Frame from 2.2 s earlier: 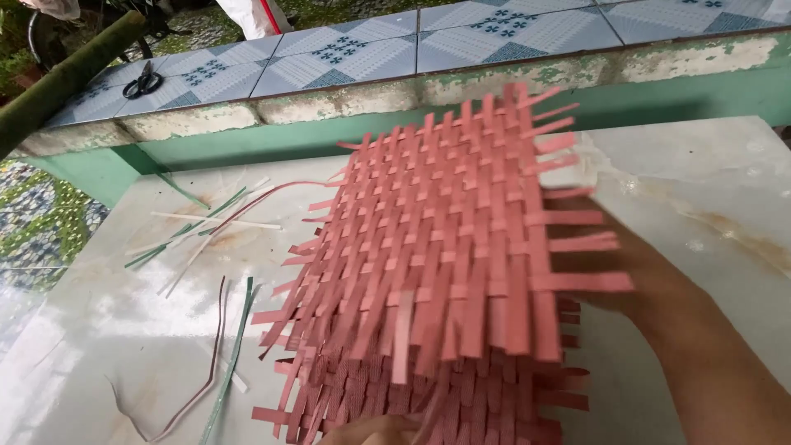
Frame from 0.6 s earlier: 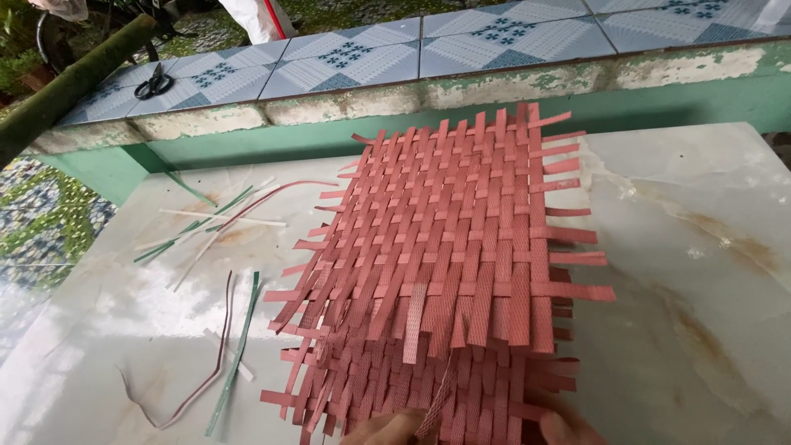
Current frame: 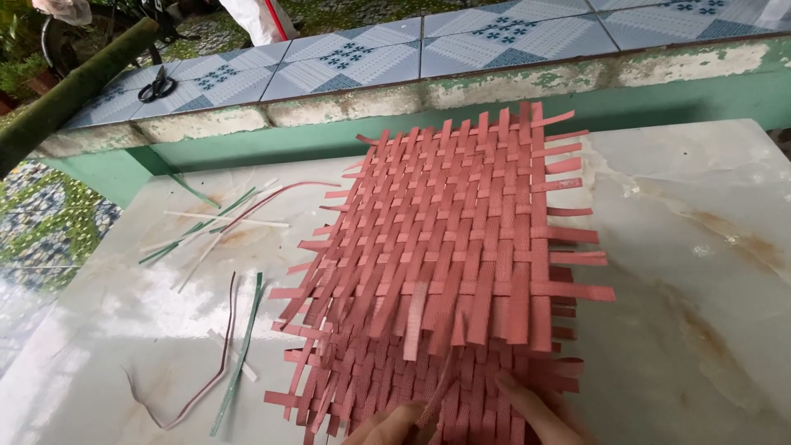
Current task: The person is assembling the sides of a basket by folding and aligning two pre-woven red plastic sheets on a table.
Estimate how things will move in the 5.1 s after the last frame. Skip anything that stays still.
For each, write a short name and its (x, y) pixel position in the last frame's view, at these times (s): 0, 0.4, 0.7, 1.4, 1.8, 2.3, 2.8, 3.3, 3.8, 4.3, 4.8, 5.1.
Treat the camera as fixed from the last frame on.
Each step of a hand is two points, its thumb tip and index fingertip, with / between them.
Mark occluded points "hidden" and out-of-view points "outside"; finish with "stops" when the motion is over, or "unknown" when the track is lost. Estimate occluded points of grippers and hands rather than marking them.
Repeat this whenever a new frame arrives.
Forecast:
red woven plastic sheet: (439, 235) (405, 218) (353, 238) (349, 250) (354, 257) (354, 258) (362, 258) (359, 251) (355, 242) (351, 247) stops
red woven plastic sheet: (430, 377) (438, 351) (432, 325) (435, 325) (443, 328) (445, 329) (449, 336) (447, 321) (438, 314) (434, 312) stops
thin red plastic strip: (438, 396) (410, 367) (390, 355) (392, 368) (408, 373) (411, 371) (418, 378) (408, 381) (399, 363) (396, 374) (379, 369) (387, 371)
left hand: (435, 425)/(436, 414) (422, 409)/(428, 408) (424, 409)/(438, 404) (443, 418)/(438, 421) (446, 402)/(447, 408) (449, 390)/(443, 414) (443, 423)/(446, 431) (443, 415)/(427, 439) (454, 411)/(448, 413) (459, 400)/(457, 407) (450, 392)/(451, 396) (459, 394)/(458, 400)
right hand: outside/(496, 374) (444, 395)/(468, 351) (439, 399)/(463, 350) (453, 394)/(472, 340) (451, 397)/(467, 340) (457, 394)/(469, 335) (486, 427)/(499, 370) (489, 425)/(505, 361) (494, 423)/(504, 364) (489, 426)/(506, 362) (485, 431)/(504, 365) (483, 435)/(504, 367)

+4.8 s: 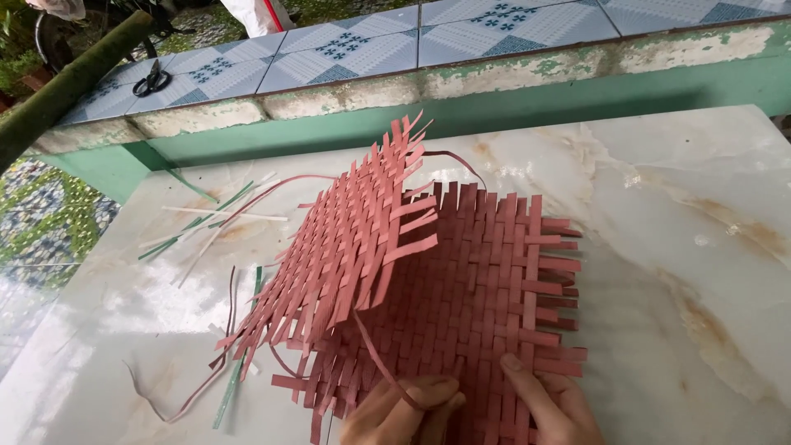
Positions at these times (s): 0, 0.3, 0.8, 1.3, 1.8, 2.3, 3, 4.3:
red woven plastic sheet: (341, 241) (346, 244) (346, 245) (342, 243) (347, 245) (345, 243) (345, 241) (364, 250)
red woven plastic sheet: (433, 307) (432, 308) (433, 308) (432, 309) (433, 309) (433, 311) (432, 310) (451, 305)
thin red plastic strip: (381, 365) (389, 366) (392, 366) (386, 359) (398, 358) (397, 359) (398, 355) (421, 370)
left hand: (453, 386)/(454, 391) (461, 388)/(460, 394) (464, 390)/(461, 388) (461, 379)/(460, 373) (474, 380)/(467, 385) (469, 373)/(460, 384) (469, 370)/(458, 385) (470, 379)/(472, 356)
right hand: (488, 423)/(506, 358) (486, 428)/(507, 360) (488, 423)/(507, 362) (490, 405)/(508, 360) (492, 409)/(506, 361) (462, 381)/(478, 323) (467, 377)/(499, 348) (510, 344)/(539, 411)

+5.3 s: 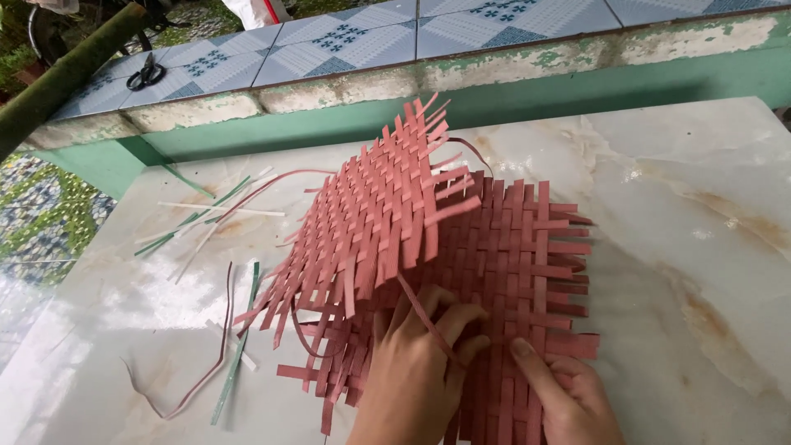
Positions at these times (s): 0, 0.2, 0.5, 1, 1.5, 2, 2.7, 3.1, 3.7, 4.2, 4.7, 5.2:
red woven plastic sheet: (367, 214) (366, 217) (361, 214) (361, 218) (351, 240) (358, 225) (359, 226) (359, 224) (377, 218) (377, 214) (376, 212) (372, 203)
thin red plastic strip: (428, 321) (428, 322) (424, 319) (418, 326) (389, 346) (424, 330) (426, 331) (427, 329) (438, 326) (440, 322) (443, 319) (430, 314)
left hand: (477, 341)/(484, 317) (477, 339)/(476, 317) (475, 343)/(470, 325) (465, 346)/(469, 330) (458, 370)/(473, 360) (475, 370)/(476, 369) (473, 359)/(477, 356) (470, 355)/(478, 353) (488, 363)/(484, 357) (490, 355)/(486, 360) (488, 351)/(487, 361) (486, 354)/(480, 377)
right hand: (516, 331)/(535, 396) (515, 332)/(531, 392) (513, 331)/(530, 389) (512, 333)/(520, 387) (514, 332)/(510, 373) (515, 331)/(520, 378) (511, 332)/(517, 385) (512, 334)/(528, 389) (522, 326)/(532, 384) (520, 328)/(524, 380) (519, 325)/(541, 388) (523, 319)/(555, 380)

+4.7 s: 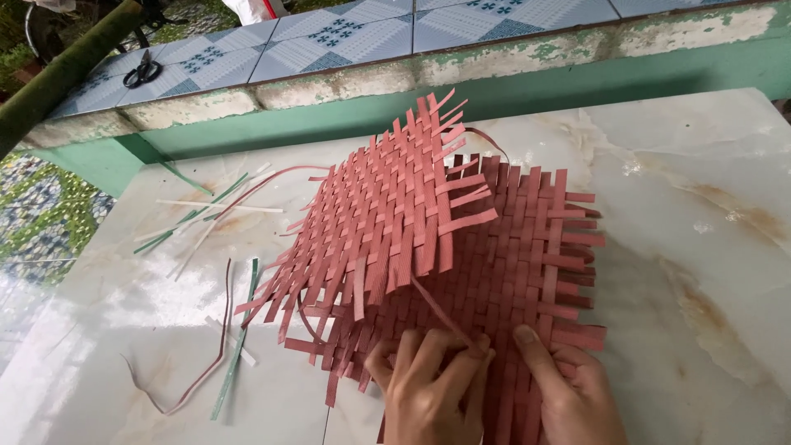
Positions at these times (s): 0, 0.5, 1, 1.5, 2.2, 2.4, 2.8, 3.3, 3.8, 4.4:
red woven plastic sheet: (374, 209) (370, 199) (373, 191) (368, 188) (370, 189) (362, 198) (377, 194) (374, 191) (381, 205) (394, 212)
red woven plastic sheet: (457, 281) (456, 275) (459, 273) (457, 272) (457, 271) (455, 271) (456, 272) (461, 271) (464, 275) (474, 290)
thin red plastic strip: (442, 315) (429, 311) (431, 304) (424, 285) (420, 288) (410, 293) (437, 300) (428, 295) (442, 312) (465, 324)
left hand: (488, 348)/(487, 357) (486, 350)/(480, 374) (483, 349)/(466, 384) (478, 336)/(458, 372) (478, 333)/(459, 368) (474, 328)/(455, 360) (486, 331)/(476, 361) (492, 336)/(480, 331) (486, 339)/(477, 349) (488, 352)/(474, 371)
right hand: (519, 321)/(541, 384) (523, 315)/(555, 376) (527, 313)/(555, 379) (525, 315)/(544, 376) (521, 319)/(518, 371) (521, 317)/(536, 382) (522, 316)/(546, 382) (527, 314)/(550, 380) (530, 311)/(543, 368) (530, 311)/(526, 363)

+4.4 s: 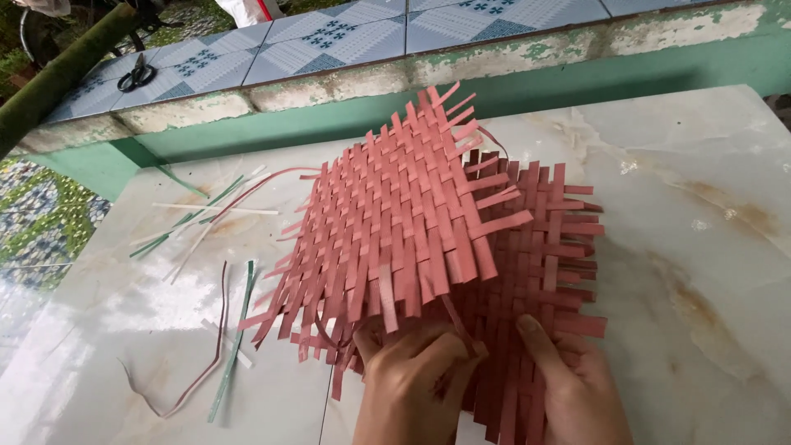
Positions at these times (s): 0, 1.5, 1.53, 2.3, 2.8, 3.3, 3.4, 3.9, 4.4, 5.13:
red woven plastic sheet: (386, 214) (384, 216) (384, 217) (354, 229) (347, 215) (402, 180) (438, 184) (455, 230) (405, 200) (375, 180)
red woven plastic sheet: (467, 290) (472, 282) (472, 282) (456, 284) (462, 282) (472, 332) (479, 362) (479, 408) (515, 286) (443, 298)
thin red plastic strip: (457, 325) (438, 309) (438, 310) (490, 279) (490, 279) hidden hidden hidden hidden hidden
left hand: (480, 353)/(466, 372) (473, 322)/(468, 328) (471, 324)/(465, 334) (286, 323)/(348, 314) (334, 251)/(384, 242) (390, 275)/(400, 267) (410, 283)/(409, 267) (429, 318)/(416, 310) (352, 299)/(328, 326) (267, 213)/(277, 220)
right hand: (523, 311)/(520, 363) (525, 313)/(523, 366) (523, 313)/(521, 364) (557, 342)/(552, 352) (521, 278)/(513, 273) (552, 310)/(539, 294) (551, 311)/(538, 298) (543, 310)/(532, 302) (524, 293)/(546, 253) (525, 435)/(495, 422)

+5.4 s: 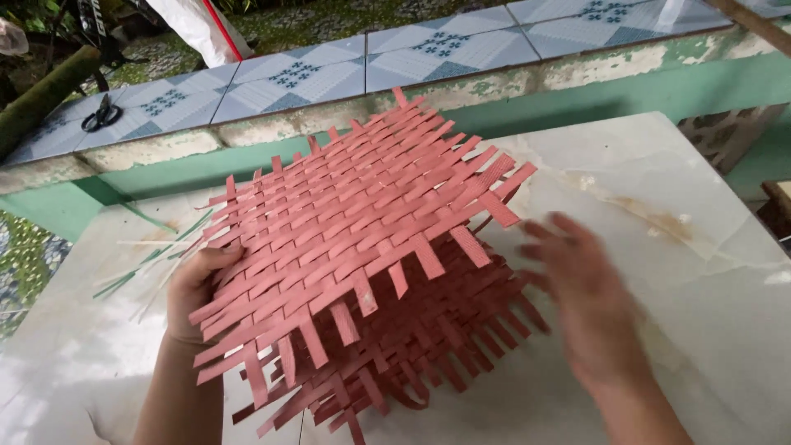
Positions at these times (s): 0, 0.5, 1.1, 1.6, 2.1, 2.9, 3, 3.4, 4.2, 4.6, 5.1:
red woven plastic sheet: (344, 220) (344, 252) (345, 271) (348, 268) (333, 256) (328, 260) (323, 261) (322, 258) (317, 250) (349, 241) (344, 234)
red woven plastic sheet: (408, 324) (389, 372) (398, 387) (405, 380) (404, 363) (403, 371) (403, 371) (403, 358) (392, 352) (402, 353) (401, 346)
left hand: (237, 270)/(240, 256) (237, 300)/(234, 280) (238, 308)/(234, 323) (206, 311)/(249, 295) (208, 312)/(235, 314) (187, 315)/(225, 293) (178, 312)/(234, 288) (196, 311)/(222, 296) (174, 303)/(195, 290) (213, 358)/(235, 299) (270, 364)/(279, 333)
right hand: (552, 249)/(550, 221) (463, 295)/(467, 267) (499, 253)/(481, 253) (479, 282)/(469, 268) (481, 287)/(466, 267) (396, 436)/(374, 431) (396, 414)/(372, 416) (366, 392)/(348, 349) (363, 350)/(361, 363) (369, 346)/(383, 379) (363, 343)/(381, 389)

